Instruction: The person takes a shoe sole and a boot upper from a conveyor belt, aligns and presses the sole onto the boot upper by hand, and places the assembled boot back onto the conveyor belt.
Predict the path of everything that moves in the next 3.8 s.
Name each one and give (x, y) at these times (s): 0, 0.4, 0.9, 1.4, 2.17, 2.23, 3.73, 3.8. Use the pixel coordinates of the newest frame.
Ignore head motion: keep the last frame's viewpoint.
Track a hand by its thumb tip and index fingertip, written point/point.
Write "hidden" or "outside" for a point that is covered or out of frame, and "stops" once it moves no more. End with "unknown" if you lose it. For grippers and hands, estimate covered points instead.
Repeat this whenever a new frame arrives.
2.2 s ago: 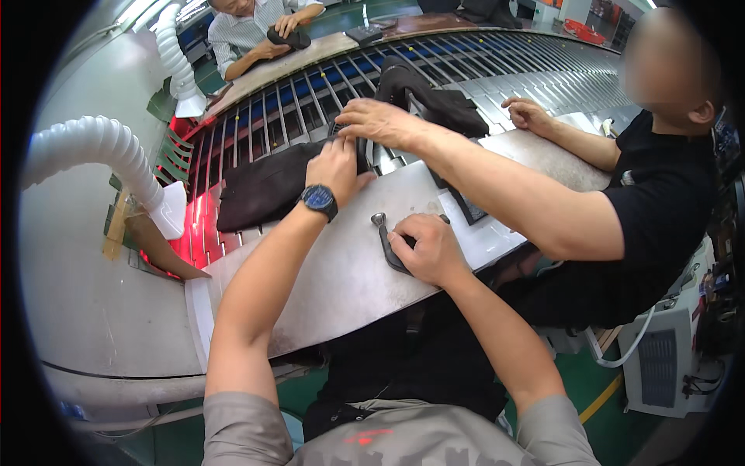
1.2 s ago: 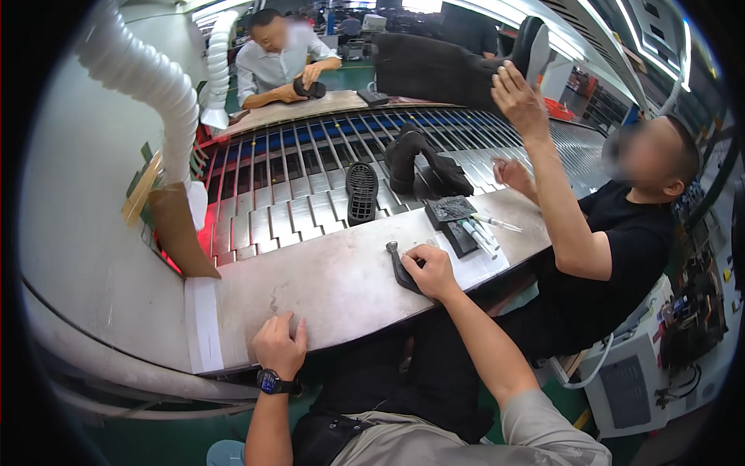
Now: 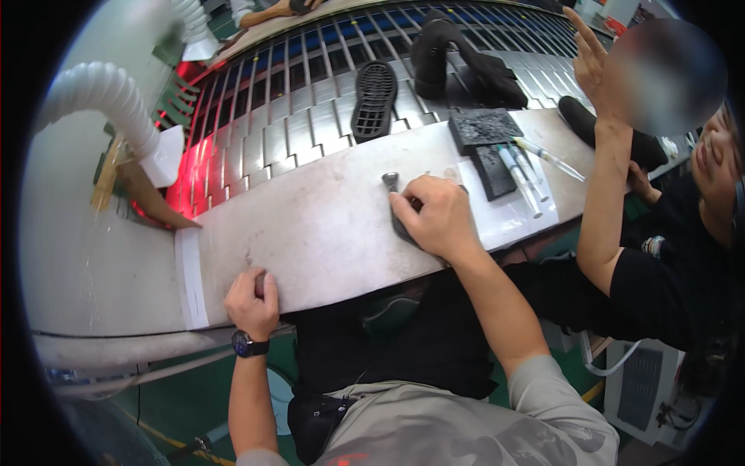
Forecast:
left hand: (267, 273)/(262, 268) (271, 274)/(265, 270) (273, 271)/(264, 269) (275, 272)/(266, 269) (273, 272)/(264, 269) (273, 272)/(264, 269) (282, 275)/(273, 271) (283, 274)/(275, 269)
right hand: (397, 195)/(410, 200) (400, 187)/(414, 195) (407, 181)/(419, 187) (410, 180)/(422, 184) (409, 180)/(419, 184) (409, 180)/(419, 184) (412, 188)/(423, 195) (415, 186)/(426, 193)

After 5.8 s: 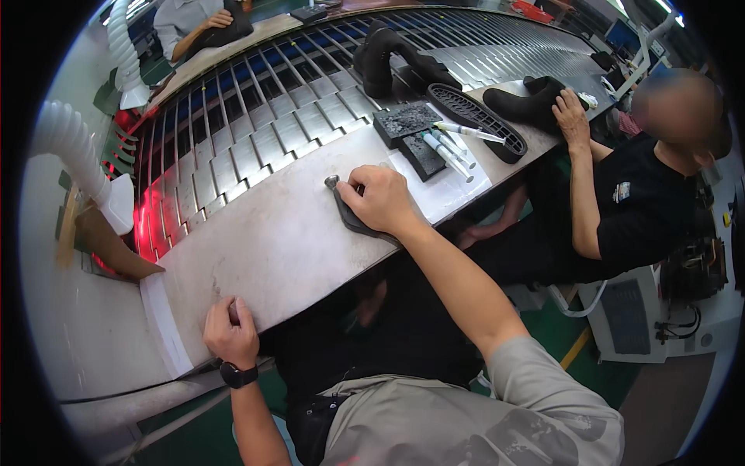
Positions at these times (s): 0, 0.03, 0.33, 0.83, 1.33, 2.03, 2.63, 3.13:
left hand: (237, 297)/(233, 296) (237, 297)/(232, 296) (241, 295)/(237, 294) (241, 294)/(237, 293) (236, 294)/(234, 293) (169, 195)/(146, 195) (209, 173)/(192, 155) (202, 206)/(174, 185)
right hand: (342, 181)/(355, 186) (342, 181)/(355, 186) (346, 181)/(360, 185) (346, 177)/(361, 180) (344, 184)/(359, 187) (357, 208)/(364, 199) (351, 200)/(360, 197) (346, 190)/(360, 195)

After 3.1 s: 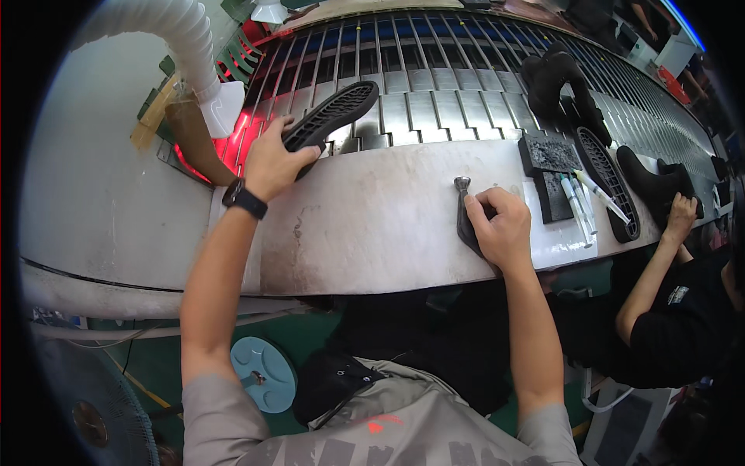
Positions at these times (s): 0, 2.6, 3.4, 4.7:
black rubber shoe sole: (326, 121) (358, 204) stops

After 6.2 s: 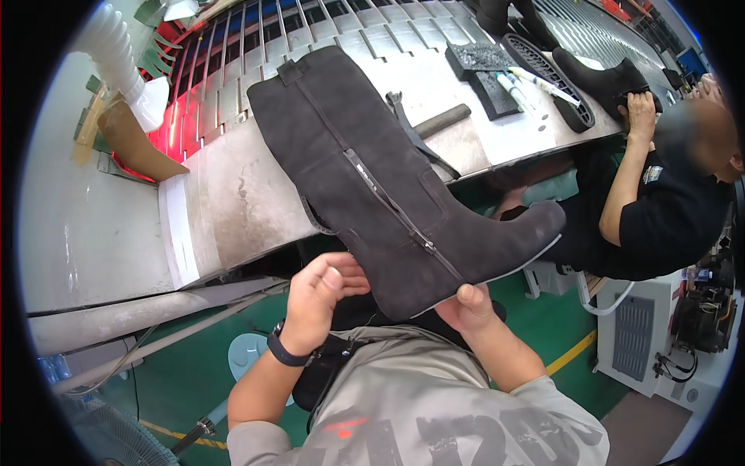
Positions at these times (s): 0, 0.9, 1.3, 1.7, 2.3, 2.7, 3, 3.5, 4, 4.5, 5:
black rubber shoe sole: (314, 218) (314, 218) (314, 218) (314, 218) (314, 218) (368, 165) (363, 213) (362, 259) (365, 264) (360, 258) (319, 220)
tall dark suede boot upper with zipper: (378, 198) (379, 172) (419, 214) (492, 249) (480, 249) (467, 244) (473, 242) (475, 239) (472, 241) (476, 243) (480, 235)
cobbler's hammer: (419, 132) (419, 132) (419, 132) (419, 132) (440, 119) (430, 104) stops
left hand: (339, 265)/(356, 260) (260, 51)/(288, 39) outside (563, 380)/(574, 351) (428, 138)/(448, 107) (308, 103)/(306, 90) (288, 147)/(297, 141) (300, 194)/(365, 189) (320, 196)/(373, 207) (288, 203)/(369, 183) (223, 163)/(311, 136)
right hand: (465, 283)/(434, 226) (481, 258)/(431, 191) (479, 163)/(424, 158) (480, 235)/(443, 229) (485, 239)/(451, 250) (473, 231)/(437, 243) (470, 234)/(441, 238) (482, 227)/(443, 233) (484, 229)/(440, 236) (488, 227)/(442, 236) (465, 231)/(438, 243)

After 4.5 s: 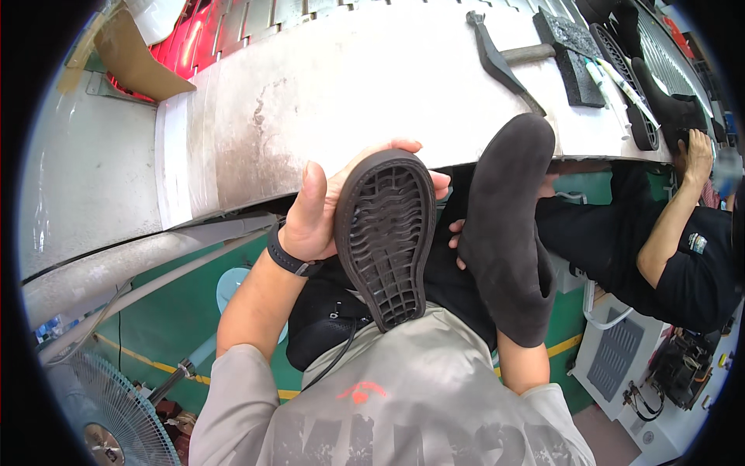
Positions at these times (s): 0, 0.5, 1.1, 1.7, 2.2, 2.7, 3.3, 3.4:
black rubber shoe sole: (388, 236) (341, 180) (406, 196) (417, 201) (418, 203) (420, 206) (461, 183) (462, 181)
tall dark suede boot upper with zipper: (510, 231) (517, 224) (466, 287) (460, 295) (459, 297) (460, 297) (484, 287) (483, 287)
left hand: (299, 149)/(411, 137) (213, 85)/(348, 60) (300, 145)/(439, 105) (320, 169)/(481, 143) (293, 174)/(478, 139) (305, 172)/(478, 146) (446, 242)/(461, 145) (449, 246)/(459, 143)
right hand: (528, 217)/(473, 213) (502, 215)/(467, 220) (458, 274)/(436, 283) (452, 275)/(434, 282) (445, 267)/(430, 273) (443, 270)/(430, 275) (424, 260)/(421, 260) (423, 260)/(421, 260)

